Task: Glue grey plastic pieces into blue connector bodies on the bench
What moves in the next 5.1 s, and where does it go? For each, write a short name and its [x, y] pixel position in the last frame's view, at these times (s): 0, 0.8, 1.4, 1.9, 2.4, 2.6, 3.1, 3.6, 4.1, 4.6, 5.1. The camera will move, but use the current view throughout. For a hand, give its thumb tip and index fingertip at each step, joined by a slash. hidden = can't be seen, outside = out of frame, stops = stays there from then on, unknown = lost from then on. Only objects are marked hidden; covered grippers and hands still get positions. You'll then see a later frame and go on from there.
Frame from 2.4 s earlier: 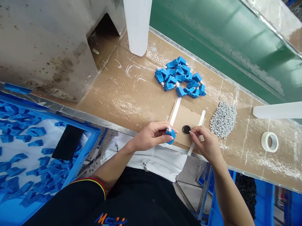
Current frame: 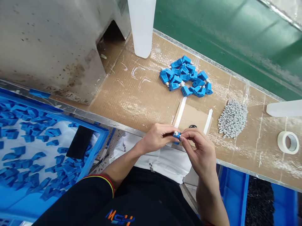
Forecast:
blue connector body: [177, 136] [186, 138] outside stops
blue connector body: hidden hidden hidden [191, 131] [191, 133] [189, 133] [185, 131] [184, 131] [179, 130] [176, 130] [175, 130]
small grey plastic piece: hidden hidden hidden hidden hidden hidden hidden hidden [204, 133] [197, 132] [196, 131]
left hand: [185, 140]/[182, 139] [211, 151]/[211, 133] [187, 94]/[181, 97] [182, 126]/[176, 115] [180, 127]/[177, 117] [179, 127]/[177, 118] [178, 127]/[178, 118] stops
right hand: [182, 136]/[181, 140] [216, 152]/[215, 147] [267, 150]/[257, 150] [224, 139]/[223, 142] [230, 145]/[227, 144] [227, 144]/[228, 148] [210, 137]/[207, 141] [211, 137]/[208, 141] [207, 133]/[206, 137] [199, 131]/[197, 135] [198, 131]/[196, 135]

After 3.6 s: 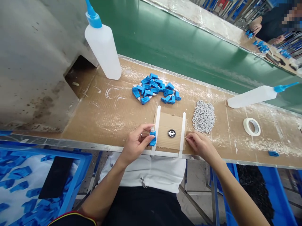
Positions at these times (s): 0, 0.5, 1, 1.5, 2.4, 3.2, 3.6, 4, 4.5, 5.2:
blue connector body: [153, 137] [153, 137] [156, 137] [157, 138] [156, 137] [157, 141] [159, 143] [157, 138] [262, 148] [270, 151]
small grey plastic piece: hidden [179, 135] [174, 135] [173, 135] [154, 136] [154, 140] hidden hidden hidden hidden
left hand: [153, 135]/[154, 127] [152, 135]/[153, 126] [152, 136]/[154, 127] [152, 136]/[154, 127] [151, 138]/[154, 133] [155, 143]/[158, 139] [156, 148]/[160, 141] [166, 145]/[167, 139] [148, 100]/[148, 100] [155, 133]/[150, 130]
right hand: [187, 137]/[187, 142] [182, 135]/[182, 138] [175, 134]/[175, 138] [175, 135]/[175, 138] [155, 137]/[154, 140] [156, 139]/[155, 144] [157, 145]/[156, 142] [165, 142]/[160, 145] [267, 138]/[270, 153] [211, 132]/[209, 135]

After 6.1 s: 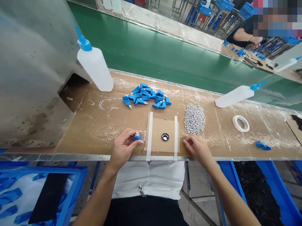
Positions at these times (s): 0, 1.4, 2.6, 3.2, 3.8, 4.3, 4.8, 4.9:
blue connector body: [137, 137] [136, 136] [142, 142] [142, 144] [145, 143] [157, 143] [254, 139] [255, 140]
blue connector body: [126, 101] [126, 101] [126, 101] [126, 101] [126, 101] [126, 101] [124, 108] [118, 116]
small grey plastic piece: hidden [167, 138] [142, 142] [141, 142] hidden hidden hidden hidden
left hand: [143, 139]/[143, 134] [141, 138]/[140, 132] [142, 145]/[141, 141] [143, 147]/[143, 144] [144, 147]/[147, 136] [159, 142]/[158, 133] [121, 109]/[124, 108] [121, 116]/[122, 115]
right hand: [186, 139]/[187, 144] [168, 138]/[169, 141] [143, 142]/[142, 145] [143, 143]/[141, 148] [144, 147]/[142, 142] [162, 147]/[159, 144] [249, 132]/[245, 132] [229, 134]/[228, 133]

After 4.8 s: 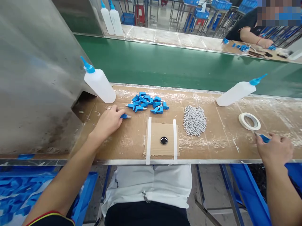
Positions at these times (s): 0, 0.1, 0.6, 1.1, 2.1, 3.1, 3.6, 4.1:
blue connector body: [124, 116] [119, 123] [136, 146] [135, 146] [135, 147] [135, 147] [134, 147] [133, 147]
small grey plastic piece: hidden hidden hidden hidden hidden hidden [175, 145] [165, 142]
left hand: [121, 117]/[124, 116] [121, 124]/[122, 123] [142, 143]/[141, 143] [138, 142]/[141, 140] [140, 145]/[141, 143] [139, 147]/[141, 145] [137, 147]/[142, 143] [136, 146]/[141, 143]
right hand: [255, 131]/[253, 132] [232, 134]/[231, 134] [196, 136]/[196, 139] [197, 138]/[197, 141] [200, 137]/[198, 140] [176, 144]/[175, 147] [176, 143]/[178, 148] [166, 141]/[167, 145]

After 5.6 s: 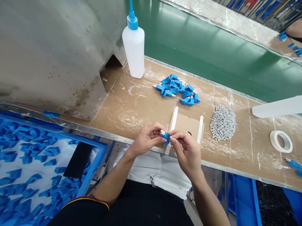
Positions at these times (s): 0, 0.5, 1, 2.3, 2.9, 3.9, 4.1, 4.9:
blue connector body: [165, 137] [165, 137] [166, 139] hidden [286, 161] stops
left hand: [170, 140]/[166, 135] [170, 140]/[166, 135] [170, 141]/[168, 139] [169, 93]/[171, 93] [166, 136]/[167, 136] [164, 135]/[165, 133] stops

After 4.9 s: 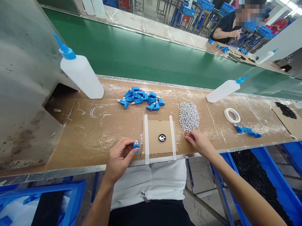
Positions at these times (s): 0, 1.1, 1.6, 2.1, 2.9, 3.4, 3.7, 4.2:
small grey plastic piece: hidden hidden hidden hidden [175, 138] [165, 139] stops
right hand: [186, 136]/[188, 140] [177, 140]/[178, 143] [177, 139]/[176, 142] [177, 137]/[178, 141] [175, 137]/[176, 141] [165, 139]/[166, 141] stops

